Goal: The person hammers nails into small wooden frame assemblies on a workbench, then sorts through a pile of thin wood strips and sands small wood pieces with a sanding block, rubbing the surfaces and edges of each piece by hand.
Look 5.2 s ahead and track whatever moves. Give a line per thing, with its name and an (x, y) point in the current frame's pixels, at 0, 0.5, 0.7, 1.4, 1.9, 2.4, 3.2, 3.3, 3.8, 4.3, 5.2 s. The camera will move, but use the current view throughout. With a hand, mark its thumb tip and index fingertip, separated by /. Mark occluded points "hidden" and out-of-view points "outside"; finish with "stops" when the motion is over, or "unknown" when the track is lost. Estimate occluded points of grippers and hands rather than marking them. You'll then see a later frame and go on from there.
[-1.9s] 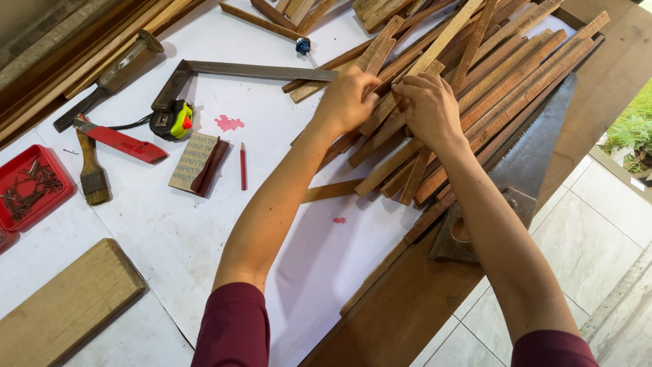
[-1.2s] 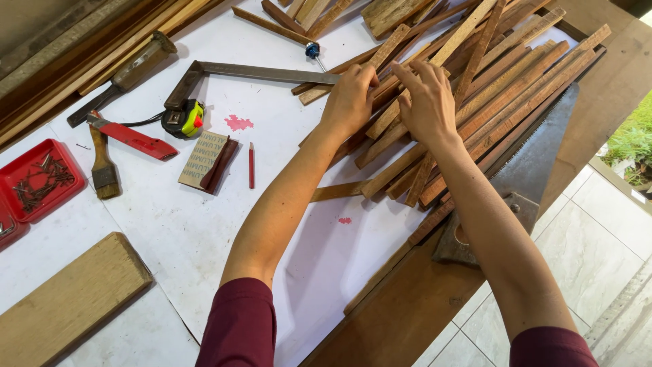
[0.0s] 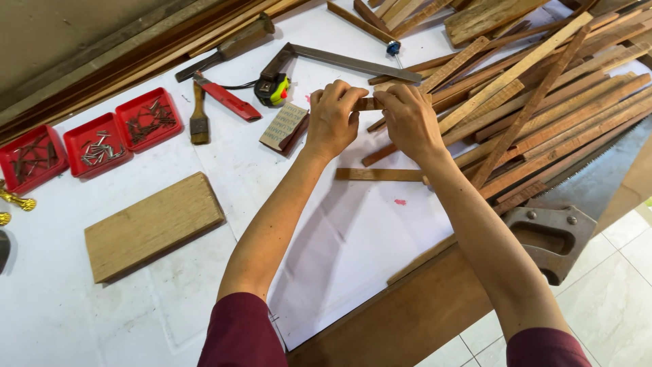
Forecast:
short thin wood strip: (370, 103) (327, 123) (322, 126) (292, 129) (252, 156) (199, 184) (158, 212) (154, 214) (120, 223) (96, 246) (22, 302)
folded sandpaper: (285, 128) (285, 128) (285, 128) (226, 135) (180, 169) (138, 204) (78, 246) (84, 248) (34, 268) (29, 280) outside
left hand: (352, 111)/(366, 97) (310, 144)/(285, 98) (307, 149)/(276, 104) (257, 146)/(218, 113) (221, 185)/(198, 153) (187, 202)/(167, 193) (149, 235)/(128, 231) (139, 239)/(122, 234) (114, 253)/(102, 251) (105, 270)/(88, 264) (29, 333)/outside
right hand: (384, 111)/(376, 95) (333, 127)/(325, 116) (327, 130)/(319, 120) (315, 134)/(303, 122) (268, 160)/(252, 151) (204, 193)/(195, 179) (168, 220)/(168, 197) (162, 222)/(160, 197) (134, 235)/(128, 217) (109, 255)/(99, 238) (40, 305)/(17, 293)

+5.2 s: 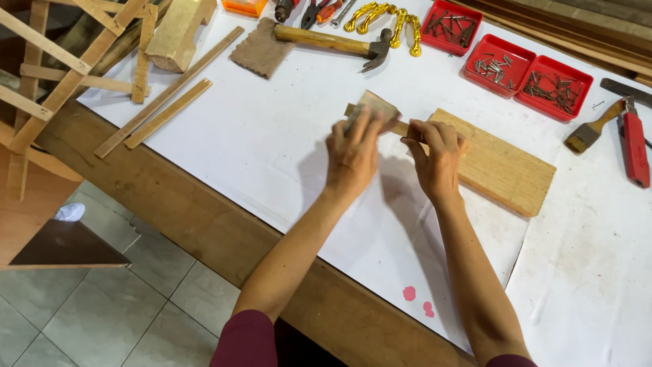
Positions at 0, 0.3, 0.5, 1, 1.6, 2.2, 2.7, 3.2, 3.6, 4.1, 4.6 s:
short thin wood strip: (404, 128) (375, 125) (354, 124) (310, 122) (276, 125) (251, 127) (238, 129) (242, 130) (261, 127) (287, 131) (312, 124)
folded sandpaper: (374, 113) (342, 113) (333, 117) (265, 115) (229, 122) (203, 127) (206, 128) (225, 130) (238, 123) (274, 130) (300, 139)
left hand: (379, 146)/(384, 118) (350, 142)/(352, 114) (340, 144)/(336, 116) (280, 144)/(276, 111) (251, 138)/(239, 117) (227, 142)/(213, 121) (233, 146)/(217, 124) (240, 148)/(222, 124) (262, 149)/(251, 124) (281, 149)/(269, 123) (291, 135)/(283, 105)
right hand: (404, 140)/(412, 123) (375, 135)/(382, 118) (355, 134)/(359, 116) (312, 131)/(312, 113) (278, 132)/(273, 116) (253, 135)/(247, 120) (242, 138)/(236, 119) (247, 138)/(243, 121) (266, 137)/(271, 110) (295, 140)/(286, 109) (320, 138)/(301, 122)

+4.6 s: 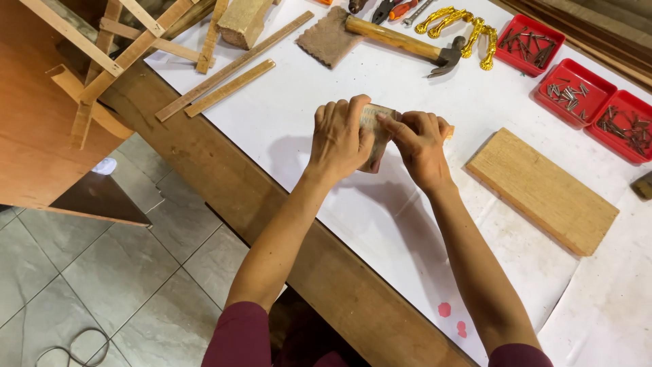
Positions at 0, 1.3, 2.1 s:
short thin wood strip: (390, 122) (410, 123) (466, 136)
folded sandpaper: (374, 136) (416, 132) (472, 146)
left hand: (364, 130)/(365, 97) (385, 133)/(393, 117) (435, 140)/(448, 129)
right hand: (393, 137)/(381, 119) (410, 142)/(405, 117) (461, 151)/(464, 129)

